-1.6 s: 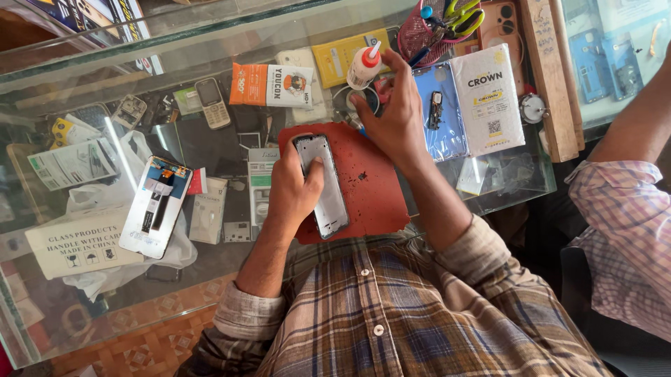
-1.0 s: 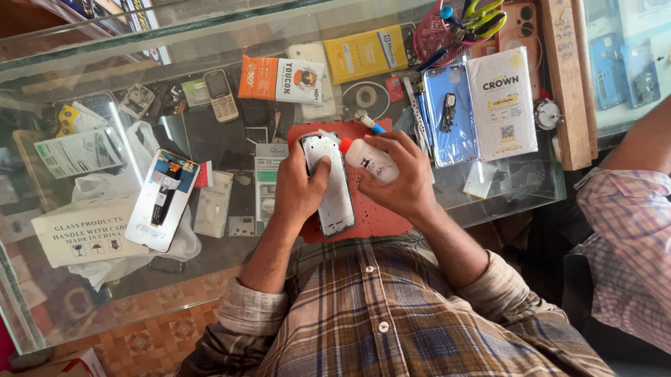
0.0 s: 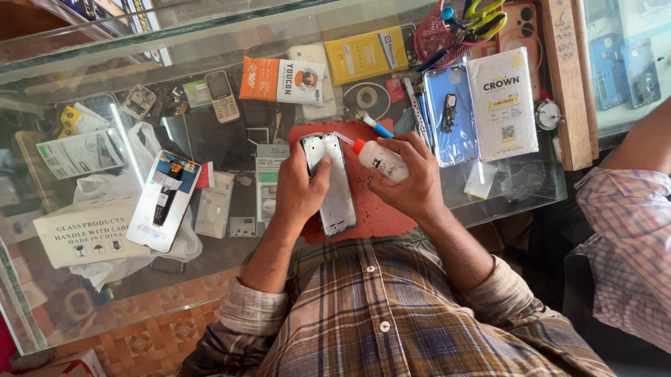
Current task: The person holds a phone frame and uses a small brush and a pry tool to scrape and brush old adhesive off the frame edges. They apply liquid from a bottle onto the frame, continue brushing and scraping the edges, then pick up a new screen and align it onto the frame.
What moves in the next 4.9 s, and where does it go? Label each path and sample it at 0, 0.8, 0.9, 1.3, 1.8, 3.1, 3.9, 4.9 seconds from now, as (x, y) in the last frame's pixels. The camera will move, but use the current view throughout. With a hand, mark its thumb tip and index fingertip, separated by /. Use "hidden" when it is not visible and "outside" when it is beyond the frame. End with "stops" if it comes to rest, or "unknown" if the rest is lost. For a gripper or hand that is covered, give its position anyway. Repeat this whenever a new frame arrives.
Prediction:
silver phone frame with black edges: (329, 184) (329, 184) (330, 185) (328, 184) (330, 184) (308, 157) (307, 157) (312, 167)
white squeeze bottle with red cap: (381, 160) (389, 176) (389, 183) (387, 181) (390, 187) (387, 219) (396, 203) (391, 203)
left hand: (327, 158)/(320, 143) (326, 158)/(321, 139) (326, 158)/(320, 140) (325, 157)/(320, 137) (326, 158)/(321, 137) (298, 148)/(277, 122) (297, 146)/(276, 118) (301, 143)/(290, 123)
right hand: (375, 169)/(381, 139) (382, 185)/(389, 155) (383, 193)/(390, 164) (382, 191)/(388, 162) (384, 197)/(389, 170) (382, 228)/(385, 201) (392, 212)/(396, 185) (390, 214)/(391, 187)

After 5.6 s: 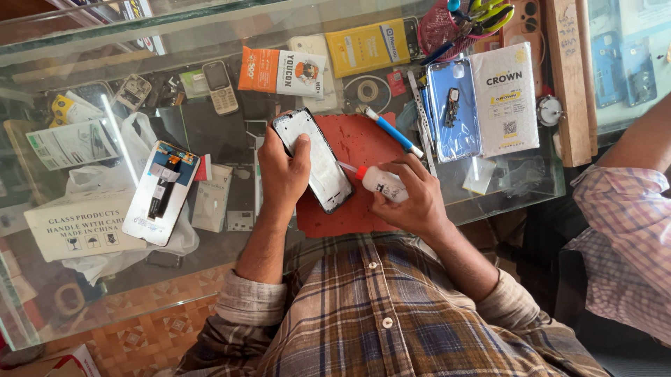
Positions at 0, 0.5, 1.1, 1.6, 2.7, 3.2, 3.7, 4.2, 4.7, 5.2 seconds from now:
silver phone frame with black edges: (312, 160) (323, 168) (327, 170) (327, 168) (326, 168) (321, 167) (329, 176) stops
white squeeze bottle with red cap: (383, 183) (390, 67) (387, 63) stops
small blue-handled brush: (392, 132) (392, 132) (384, 128) (357, 138) (372, 180) (386, 217) (363, 148) (369, 173) (374, 204) (376, 200)
left hand: (302, 137)/(293, 117) (317, 142)/(309, 119) (322, 143)/(316, 124) (323, 142)/(317, 124) (319, 142)/(313, 120) (316, 141)/(309, 122) (329, 149)/(320, 139) (328, 149)/(323, 132) (326, 148)/(321, 130) (323, 147)/(319, 127)
right hand: (379, 191)/(383, 164) (375, 68)/(403, 29) (368, 121)/(381, 109) (342, 135)/(341, 123) (366, 186)/(360, 170) (387, 211)/(382, 204) (360, 154)/(353, 134) (370, 179)/(367, 163) (379, 212)/(370, 195) (379, 213)/(371, 189)

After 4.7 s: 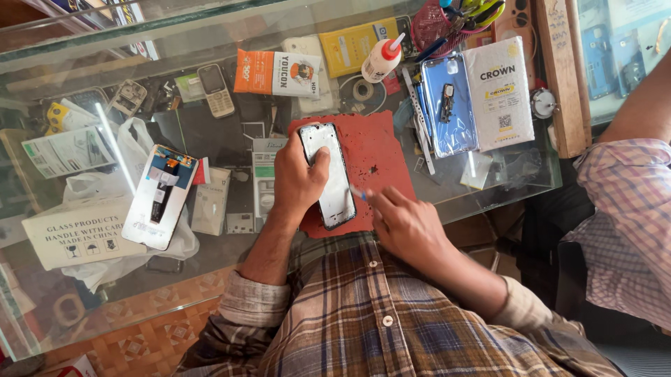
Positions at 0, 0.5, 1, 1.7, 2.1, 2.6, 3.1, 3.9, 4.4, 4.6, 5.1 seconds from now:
silver phone frame with black edges: (327, 175) (326, 174) (325, 173) (303, 147) (301, 175) (302, 175) (300, 176) (302, 181) (301, 177) (299, 177) (296, 174)
small blue-handled brush: (373, 202) (375, 198) (375, 209) (387, 176) (359, 163) (368, 177) (361, 165) (373, 201) (357, 162) (333, 166) (336, 162)
left hand: (323, 148)/(318, 130) (320, 147)/(315, 127) (319, 146)/(314, 133) (292, 137)/(262, 116) (302, 173)/(271, 168) (304, 173)/(271, 168) (304, 171)/(270, 168) (306, 176)/(275, 177) (303, 174)/(266, 166) (305, 173)/(269, 167) (302, 173)/(262, 156)
right hand: (378, 210)/(369, 193) (378, 211)/(369, 187) (378, 220)/(368, 196) (393, 186)/(384, 165) (362, 178)/(355, 153) (366, 185)/(353, 168) (365, 173)/(359, 156) (365, 204)/(352, 191) (359, 169)/(348, 151) (344, 181)/(333, 162) (344, 176)/(334, 156)

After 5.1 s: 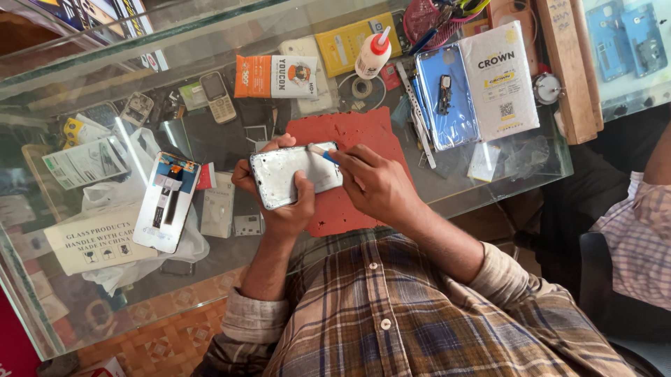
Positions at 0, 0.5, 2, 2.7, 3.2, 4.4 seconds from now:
silver phone frame with black edges: (297, 174) (301, 176) (320, 191) (309, 166) (315, 165) (317, 164)
small blue-handled brush: (335, 160) (357, 161) (384, 172) (328, 161) (330, 139) hidden
left hand: (303, 173)/(262, 158) (306, 171)/(270, 163) (323, 187)/(294, 190) (335, 174)/(270, 135) (316, 164)/(271, 121) (317, 162)/(274, 117)
right hand: (345, 174)/(333, 154) (360, 170)/(350, 148) (391, 188)/(389, 149) (327, 171)/(311, 147) (327, 142)/(308, 112) (324, 140)/(304, 107)

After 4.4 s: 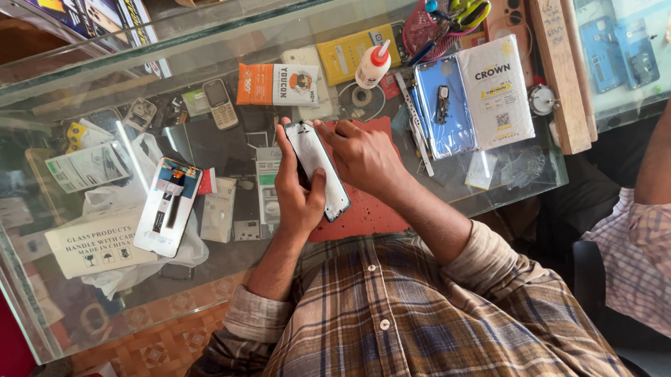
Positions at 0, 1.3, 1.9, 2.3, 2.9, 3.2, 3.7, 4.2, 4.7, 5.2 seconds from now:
silver phone frame with black edges: (317, 171) (315, 169) (313, 178) (315, 190) (316, 192) (304, 190) (297, 205) (298, 208) (302, 211) (302, 212)
small blue-handled brush: hidden (380, 202) (376, 214) (376, 233) (380, 234) (388, 214) (365, 206) (360, 211) (358, 205) (360, 213)
left hand: (317, 169)/(275, 124) (314, 171)/(276, 127) (317, 185)/(269, 150) (324, 204)/(275, 185) (325, 207)/(278, 194) (337, 198)/(245, 174) (318, 202)/(285, 167) (319, 204)/(286, 173) (323, 206)/(290, 175) (322, 206)/(291, 177)
right hand: (324, 147)/(305, 115) (389, 215)/(370, 185) (380, 231)/(364, 199) (377, 241)/(359, 216) (376, 243)/(354, 220) (390, 223)/(376, 195) (368, 215)/(352, 191) (363, 222)/(349, 194) stops

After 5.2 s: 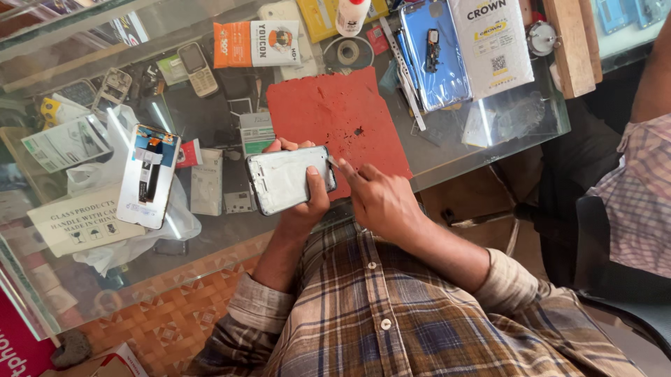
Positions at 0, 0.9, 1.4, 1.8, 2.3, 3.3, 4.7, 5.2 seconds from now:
silver phone frame with black edges: (291, 179) (280, 164) (291, 179) (291, 181) (289, 183) (288, 184) (280, 177) (294, 163)
small blue-handled brush: (352, 177) (349, 158) (355, 179) (361, 210) (356, 186) (350, 179) (405, 116) (408, 141)
left hand: (312, 171)/(278, 142) (301, 159)/(269, 126) (311, 167)/(279, 139) (312, 170)/(280, 143) (312, 170)/(286, 144) (311, 171)/(278, 146) (313, 165)/(268, 143) (345, 175)/(295, 128)
right hand: (354, 187)/(340, 156) (348, 173)/(326, 142) (361, 191)/(339, 161) (366, 213)/(348, 183) (361, 201)/(345, 170) (351, 194)/(340, 160) (402, 142)/(395, 110) (395, 79)/(405, 75)

